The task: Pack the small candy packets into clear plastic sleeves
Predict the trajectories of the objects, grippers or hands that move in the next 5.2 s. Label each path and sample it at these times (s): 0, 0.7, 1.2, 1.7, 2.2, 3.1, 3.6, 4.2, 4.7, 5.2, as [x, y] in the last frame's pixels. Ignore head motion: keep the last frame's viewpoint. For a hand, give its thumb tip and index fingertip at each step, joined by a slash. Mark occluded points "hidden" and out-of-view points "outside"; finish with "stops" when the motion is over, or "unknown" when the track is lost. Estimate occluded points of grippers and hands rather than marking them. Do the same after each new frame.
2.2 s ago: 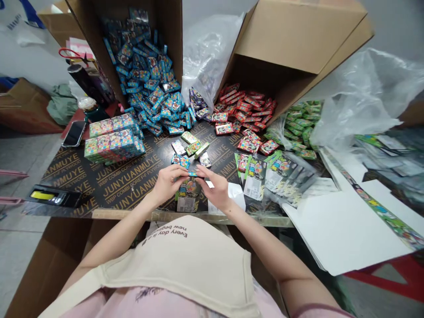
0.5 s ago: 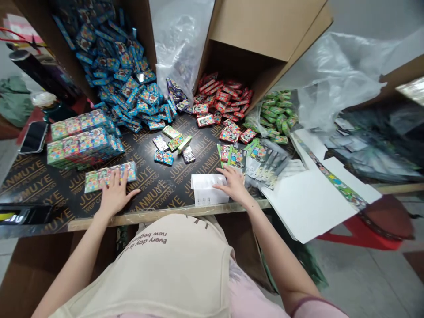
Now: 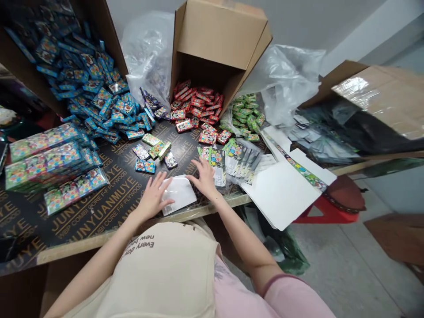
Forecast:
clear sleeve with printed card: [217, 166] [169, 175] [159, 194] [150, 201] [153, 191] [166, 189] [156, 199] [148, 202] [157, 201] [129, 200]
white sticker sheet: [178, 194] [161, 191] [161, 191] [161, 191] [161, 191] [161, 191] [161, 191] [161, 191] [161, 191] [167, 187]
left hand: [174, 200]/[173, 180] [167, 169]/[181, 171] [167, 206]/[173, 184] [155, 197]/[163, 187] [152, 186]/[144, 201] [160, 184]/[160, 177] [144, 183]/[150, 177] [148, 189]/[150, 189] [148, 199]/[152, 198] [99, 193]/[94, 192]
right hand: [187, 175]/[193, 161] [168, 197]/[163, 179] [160, 196]/[165, 190] [159, 201]/[158, 187] [156, 173]/[159, 171] [173, 166]/[169, 166] [168, 172]/[167, 169] [158, 189]/[158, 184] [163, 194]/[157, 192] [169, 178]/[166, 168]

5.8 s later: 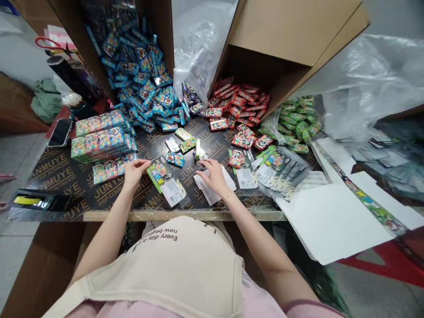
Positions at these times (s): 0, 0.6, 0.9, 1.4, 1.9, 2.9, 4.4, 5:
clear sleeve with printed card: [166, 182] [173, 183] [173, 183] [176, 184] [185, 183] [175, 178] [160, 173] [169, 173]
white sticker sheet: [215, 185] [222, 184] [235, 182] [228, 178] [228, 178] [215, 185] [218, 181] [218, 181]
blue candy packet: [175, 159] [184, 158] [182, 142] [177, 145] [177, 145] [177, 145] [183, 176] [198, 173]
purple candy packet: [202, 155] [206, 155] [217, 152] stops
left hand: [153, 162]/[151, 163] [183, 165]/[184, 150] [183, 148]/[178, 135] [173, 165]/[169, 160] [183, 165]/[184, 164] [164, 158]/[162, 157] [183, 166]/[182, 165] [180, 185]/[183, 155]
right hand: [198, 170]/[198, 162] [193, 176]/[195, 160] [205, 166]/[210, 154] [189, 181]/[189, 176] [192, 164]/[189, 162] [216, 172]/[213, 170] [185, 183]/[183, 158] [195, 185]/[194, 163]

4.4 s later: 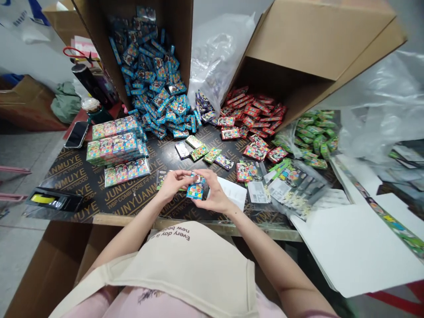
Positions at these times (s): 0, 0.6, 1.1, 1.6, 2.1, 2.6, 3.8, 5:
blue candy packet: [195, 187] [209, 185] [208, 189] [201, 182] hidden hidden hidden hidden
purple candy packet: [182, 150] [182, 150] [182, 150] [182, 150] [182, 150] [183, 159] [193, 180] hidden
green candy packet: [212, 155] [212, 155] [212, 155] [212, 155] [212, 155] [212, 155] [212, 155] [196, 182]
left hand: [194, 177]/[193, 175] [189, 194]/[194, 164] [183, 197]/[186, 163] [185, 196]/[180, 161] [184, 198]/[183, 171] [175, 175]/[167, 162] [179, 195]/[177, 165] [189, 183]/[185, 169]
right hand: [195, 194]/[195, 170] [205, 196]/[205, 173] [207, 201]/[201, 175] [197, 199]/[202, 169] [189, 161]/[189, 143] [184, 154]/[179, 154] [193, 194]/[194, 171] [196, 193]/[195, 171]

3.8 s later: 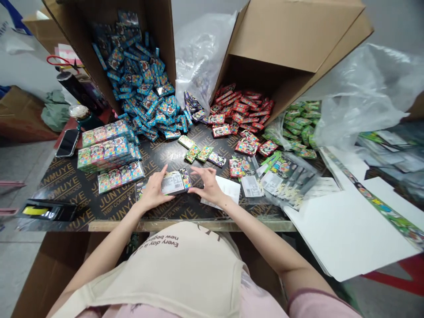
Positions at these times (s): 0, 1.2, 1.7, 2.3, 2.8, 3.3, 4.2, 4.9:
green candy packet: [205, 153] [189, 181] [188, 183] hidden hidden hidden [173, 183] hidden
red candy packet: [238, 167] [238, 167] [238, 167] [236, 164] [193, 185] [190, 186] [191, 185] [208, 148]
left hand: [174, 196]/[169, 165] [182, 183]/[178, 169] [176, 197]/[173, 168] [186, 186]/[180, 170] [194, 180]/[192, 179] [175, 200]/[175, 169] [172, 190]/[172, 184] [164, 189]/[164, 168]
right hand: [186, 193]/[186, 171] [190, 193]/[187, 170] [188, 196]/[188, 169] [231, 174]/[231, 151] [197, 196]/[196, 168] [190, 198]/[191, 172] [197, 192]/[199, 189] [186, 176]/[185, 175]

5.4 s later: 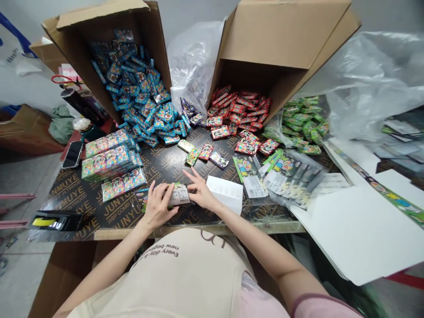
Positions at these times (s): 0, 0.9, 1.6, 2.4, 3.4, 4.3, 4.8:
clear sleeve with printed card: [166, 196] [154, 195] [160, 196] [155, 195] [187, 197] [189, 198] [192, 200]
red candy packet: [206, 152] [206, 152] [187, 193] hidden hidden hidden hidden
left hand: [175, 203]/[175, 184] [161, 201]/[155, 181] [170, 206]/[168, 179] [166, 201]/[161, 178] [174, 181]/[179, 185] [178, 180]/[178, 176] [188, 180]/[185, 178]
right hand: [184, 194]/[182, 196] [202, 161]/[205, 142] [190, 201]/[178, 185] [195, 185]/[188, 167] [185, 170]/[191, 163] [191, 174]/[191, 171] [193, 177]/[194, 177]

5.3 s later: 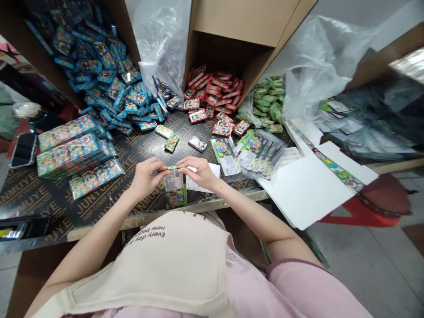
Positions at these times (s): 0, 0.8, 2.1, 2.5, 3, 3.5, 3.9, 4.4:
clear sleeve with printed card: [175, 187] [166, 179] stops
white sticker sheet: [204, 178] [202, 167] [196, 178] [193, 176] [196, 180] [191, 183] [188, 176] [193, 170]
left hand: [172, 171]/[171, 171] [190, 171]/[182, 165] [189, 173]/[191, 174] [185, 169]/[187, 170] [186, 174]/[185, 175] [184, 170]/[185, 172] [185, 168]/[186, 171] [174, 160]/[177, 160]
right hand: [178, 168]/[176, 170] [213, 160]/[215, 162] [191, 170]/[190, 172] [198, 164]/[198, 168] [194, 171]/[194, 146] [193, 175]/[186, 149] [186, 167]/[184, 147] [202, 158]/[212, 141]

